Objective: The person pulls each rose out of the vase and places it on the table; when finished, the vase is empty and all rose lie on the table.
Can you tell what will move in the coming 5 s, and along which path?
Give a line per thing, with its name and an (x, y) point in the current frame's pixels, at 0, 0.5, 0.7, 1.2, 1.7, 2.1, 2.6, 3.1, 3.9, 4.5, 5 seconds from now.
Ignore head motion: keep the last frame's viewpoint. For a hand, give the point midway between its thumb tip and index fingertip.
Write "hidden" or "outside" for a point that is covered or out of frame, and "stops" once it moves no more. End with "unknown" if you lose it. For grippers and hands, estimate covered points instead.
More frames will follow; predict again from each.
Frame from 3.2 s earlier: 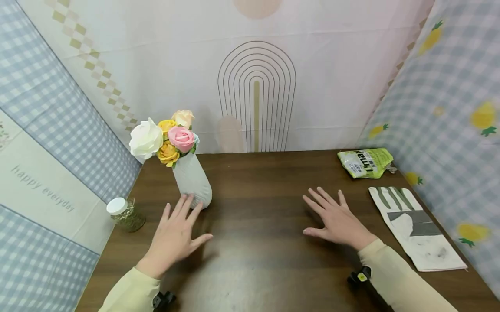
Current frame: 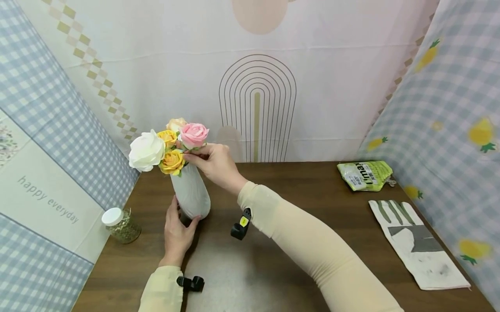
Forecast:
pink rose: (194, 135) (225, 120) (231, 115) (313, 103) (336, 130) (333, 153) (330, 176) (333, 183) stops
right hand: (186, 155) (207, 138) (214, 133) (281, 117) (337, 154) (337, 172) (336, 196) (337, 201) (335, 204) (335, 203) (338, 196)

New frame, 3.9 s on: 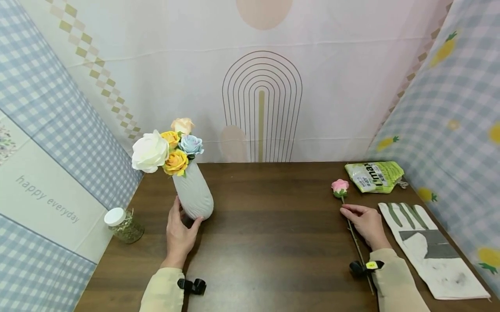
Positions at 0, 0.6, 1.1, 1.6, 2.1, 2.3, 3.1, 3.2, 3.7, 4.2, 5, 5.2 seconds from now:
yellow rose: (176, 162) (176, 162) (176, 162) (176, 162) (176, 162) (176, 162) (176, 162) (173, 162) (172, 160) (181, 154) (180, 150) (183, 145)
right hand: (343, 207) (344, 206) (347, 198) (296, 172) (209, 173) (193, 170) (182, 175) (180, 171) (180, 171) (184, 160) (183, 159) (185, 155)

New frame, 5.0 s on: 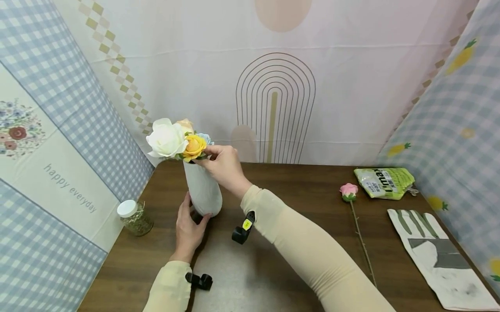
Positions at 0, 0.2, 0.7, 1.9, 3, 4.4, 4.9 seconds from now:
yellow rose: (194, 146) (197, 142) (203, 140) (202, 131) (238, 114) (343, 166) (335, 178)
right hand: (196, 155) (199, 151) (203, 151) (206, 148) (231, 125) (345, 179) (338, 193)

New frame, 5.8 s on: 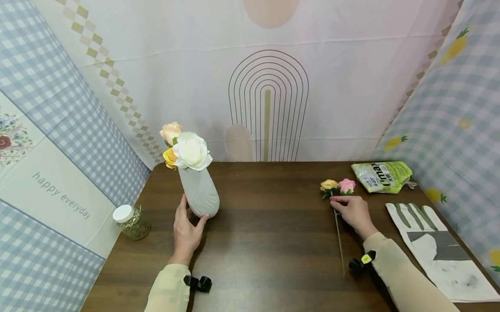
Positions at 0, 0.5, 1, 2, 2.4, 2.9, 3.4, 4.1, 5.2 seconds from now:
white rose: (191, 152) (191, 152) (191, 152) (191, 152) (191, 152) (191, 152) (189, 147) (213, 123) (220, 120)
right hand: (332, 200) (332, 200) (331, 199) (216, 168) (202, 159) (196, 168) (194, 161) (200, 137) (200, 147)

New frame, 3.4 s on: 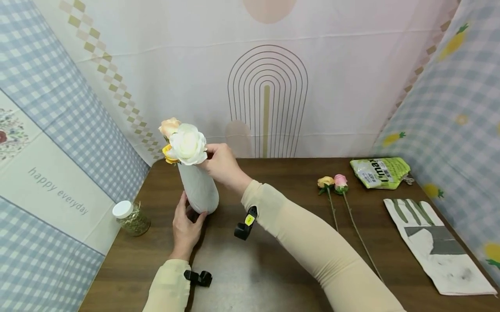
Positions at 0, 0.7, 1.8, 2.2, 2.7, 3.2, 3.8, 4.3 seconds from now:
white rose: (188, 144) (212, 119) (219, 117) (214, 116) (228, 116) (233, 103) (252, 83) (340, 94)
right hand: (194, 157) (199, 133) (199, 144) (198, 145) (201, 144) (208, 133) (224, 118) (299, 119)

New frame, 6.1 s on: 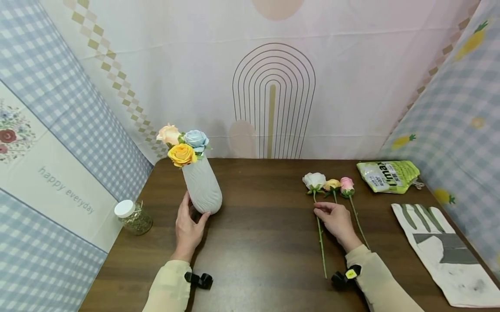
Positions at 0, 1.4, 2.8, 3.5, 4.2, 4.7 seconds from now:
light blue rose: (196, 140) (196, 140) (196, 139) (194, 129) (206, 122) (206, 128)
right hand: (316, 207) (317, 194) (200, 147) (196, 136) (197, 134) (201, 147)

